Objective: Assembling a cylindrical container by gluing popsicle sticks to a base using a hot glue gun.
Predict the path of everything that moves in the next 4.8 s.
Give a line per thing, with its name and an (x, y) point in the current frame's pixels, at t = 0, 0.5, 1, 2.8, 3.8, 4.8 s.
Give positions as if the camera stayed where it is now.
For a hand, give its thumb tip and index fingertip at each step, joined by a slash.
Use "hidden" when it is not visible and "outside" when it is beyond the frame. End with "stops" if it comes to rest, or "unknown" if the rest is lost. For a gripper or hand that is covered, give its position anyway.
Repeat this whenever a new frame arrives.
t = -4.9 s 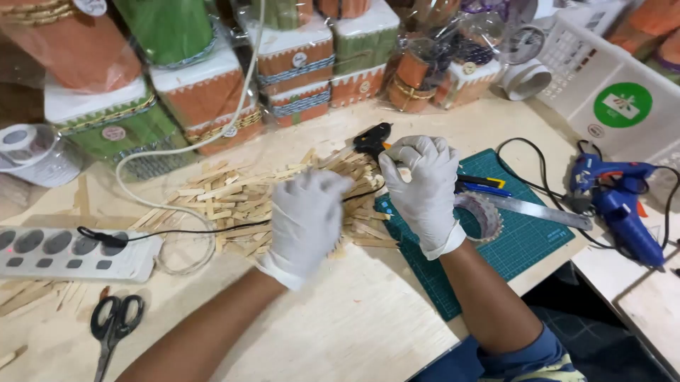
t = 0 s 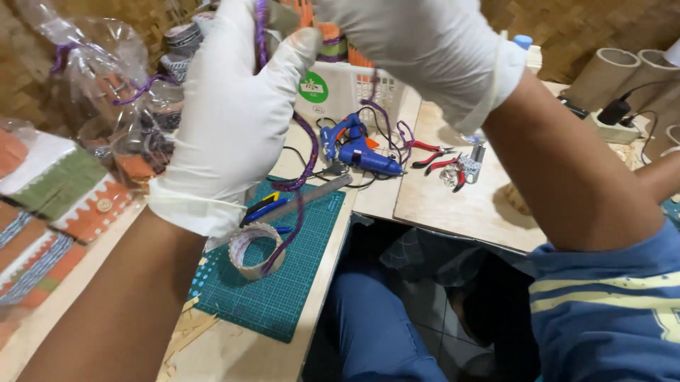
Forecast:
purple braided cord: (306, 138) (202, 77) (247, 185) (53, 268) (331, 345) (450, 85)
left hand: (312, 23)/outside outside outside outside (296, 340)/(292, 308) unknown

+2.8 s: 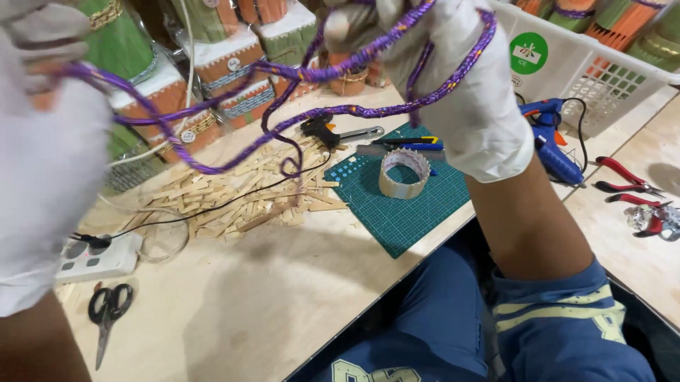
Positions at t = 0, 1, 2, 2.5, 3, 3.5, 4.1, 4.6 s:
purple braided cord: (308, 90) (423, 283) outside (633, 144) stops
ring base covered with popsicle sticks: (404, 174) (404, 174) (404, 174) (404, 174) (404, 174) (403, 176) (391, 186) (336, 252)
left hand: (83, 71)/(70, 19) (447, 243)/(458, 216) unknown
right hand: outside (429, 266)/(435, 274) outside outside unknown

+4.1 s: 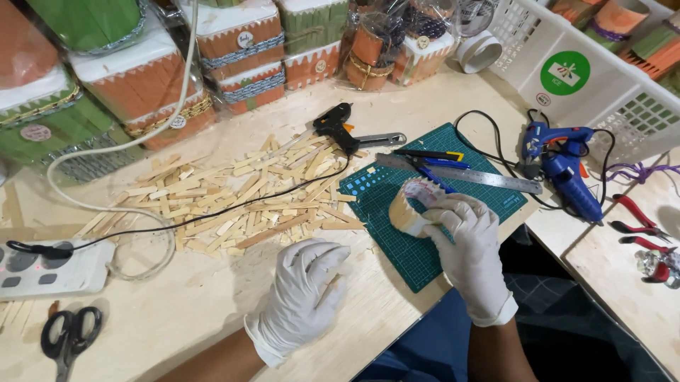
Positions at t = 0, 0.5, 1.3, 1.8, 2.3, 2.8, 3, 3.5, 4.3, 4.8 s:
ring base covered with popsicle sticks: (418, 207) (370, 294) (357, 288) (355, 292) (355, 291) (358, 292) (362, 300) (409, 215) (421, 185) (421, 185)
left hand: (339, 280)/(344, 249) (352, 329)/(360, 260) (349, 324)/(350, 278) (357, 328)/(364, 280) (361, 329)/(354, 286) (347, 311)/(344, 284) (350, 323)/(351, 294) (262, 221)/(263, 203) (234, 221)/(248, 207) (236, 220)/(250, 205)
right hand: (422, 227)/(428, 217) (399, 296)/(383, 288) (358, 317)/(363, 263) (359, 320)/(359, 266) (358, 321)/(359, 269) (366, 327)/(362, 269) (388, 319)/(372, 287) (422, 234)/(421, 222) (340, 239)/(338, 219) (332, 233)/(333, 220)

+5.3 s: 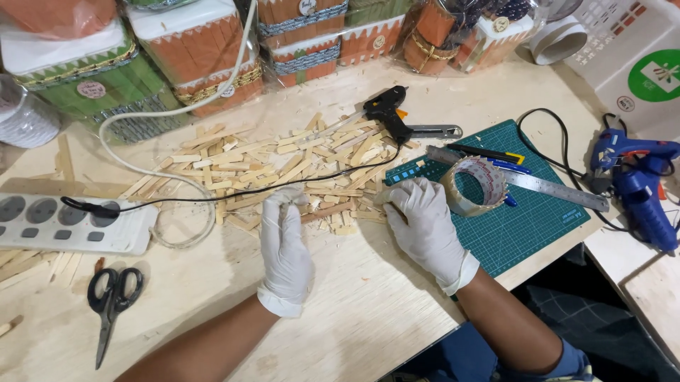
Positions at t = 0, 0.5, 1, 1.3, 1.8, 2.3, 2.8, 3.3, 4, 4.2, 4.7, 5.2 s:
wooden popsicle stick: hidden hidden (329, 193) (336, 189) (339, 220) (344, 206) (339, 203) (357, 218) stops
wooden popsicle stick: hidden hidden hidden hidden hidden hidden hidden hidden (317, 145) (380, 173) (366, 180) (375, 193)
left hand: (290, 206)/(301, 195) (349, 309)/(371, 255) (378, 321)/(368, 302) (377, 317)/(378, 296) (372, 279)/(374, 284) (365, 274)/(378, 273) (355, 235)/(357, 218) (334, 165)/(325, 154) (291, 149)/(289, 148) (344, 169)/(338, 175) (360, 186)/(348, 165) (362, 191)/(361, 180)
right hand: (386, 212)/(386, 206) (375, 204)/(380, 194) (368, 192)/(370, 189) (374, 194)/(376, 194) (383, 217)/(384, 214) (382, 212)/(369, 202) (376, 212)/(386, 206) (384, 205)/(395, 208) (388, 199)/(398, 198) (413, 194)/(404, 181) (391, 193)/(389, 195) (392, 191)/(384, 201)

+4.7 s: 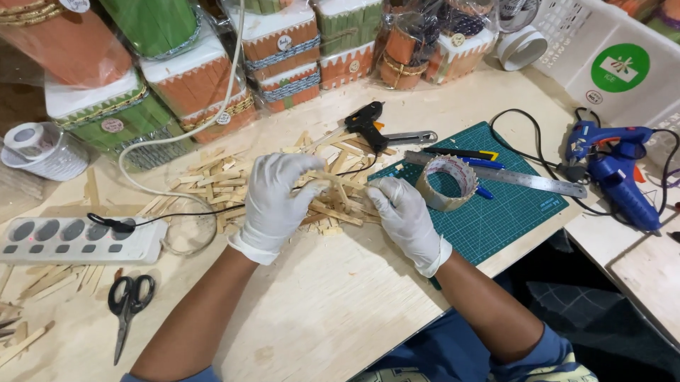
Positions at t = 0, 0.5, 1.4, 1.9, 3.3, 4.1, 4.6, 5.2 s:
ring base covered with popsicle sticks: (446, 184) (446, 184) (446, 184) (446, 184) (423, 248) (423, 241) (437, 248) (438, 246)
wooden popsicle stick: (340, 179) (352, 192) (364, 174) (526, 221) (427, 269) (458, 190) (329, 147) (325, 148)
left hand: (331, 182)/(319, 165) (339, 190)/(338, 181) (331, 171)/(337, 176) (405, 223)/(414, 202) (413, 266)/(425, 259) (413, 265)/(414, 265) (421, 266)/(424, 266) (416, 263)/(420, 266)
right hand: (366, 191)/(365, 193) (367, 189)/(362, 199) (379, 176)/(385, 158) (524, 222)/(494, 219) (445, 288)/(443, 289) (476, 196)/(475, 194) (345, 138)/(341, 127) (354, 170)/(355, 165)

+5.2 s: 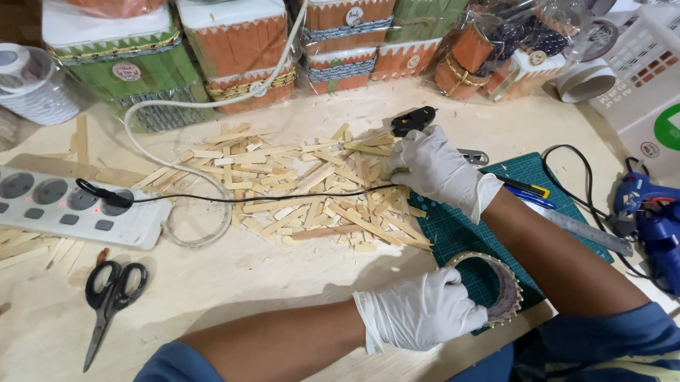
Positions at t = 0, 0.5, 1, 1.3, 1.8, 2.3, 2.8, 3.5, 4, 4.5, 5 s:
ring base covered with popsicle sticks: (484, 290) (483, 289) (483, 292) (483, 292) (485, 297) (489, 303) (486, 293) (471, 266) (477, 270) stops
wooden popsicle stick: hidden hidden (335, 162) (362, 149) (411, 189) (553, 252) (587, 329) (553, 351) (483, 298) (468, 292) (466, 291)
left hand: (464, 308)/(466, 312) (462, 307)/(466, 312) (459, 308)/(463, 314) (461, 308)/(464, 314) (461, 315)/(470, 316) (472, 328)/(486, 318) (461, 310)/(470, 313) (456, 284)/(466, 271) (459, 290)/(461, 282) (468, 298)/(472, 281) (471, 297)/(472, 286)
right hand: (391, 179)/(393, 174) (383, 170)/(382, 164) (380, 161)/(363, 166) (402, 139)/(380, 141) (447, 195)/(434, 185) (578, 287)/(562, 267) (586, 331)/(591, 325) (590, 356)/(539, 321) (489, 319)/(491, 307) (476, 305)/(490, 311) (474, 301)/(494, 307)

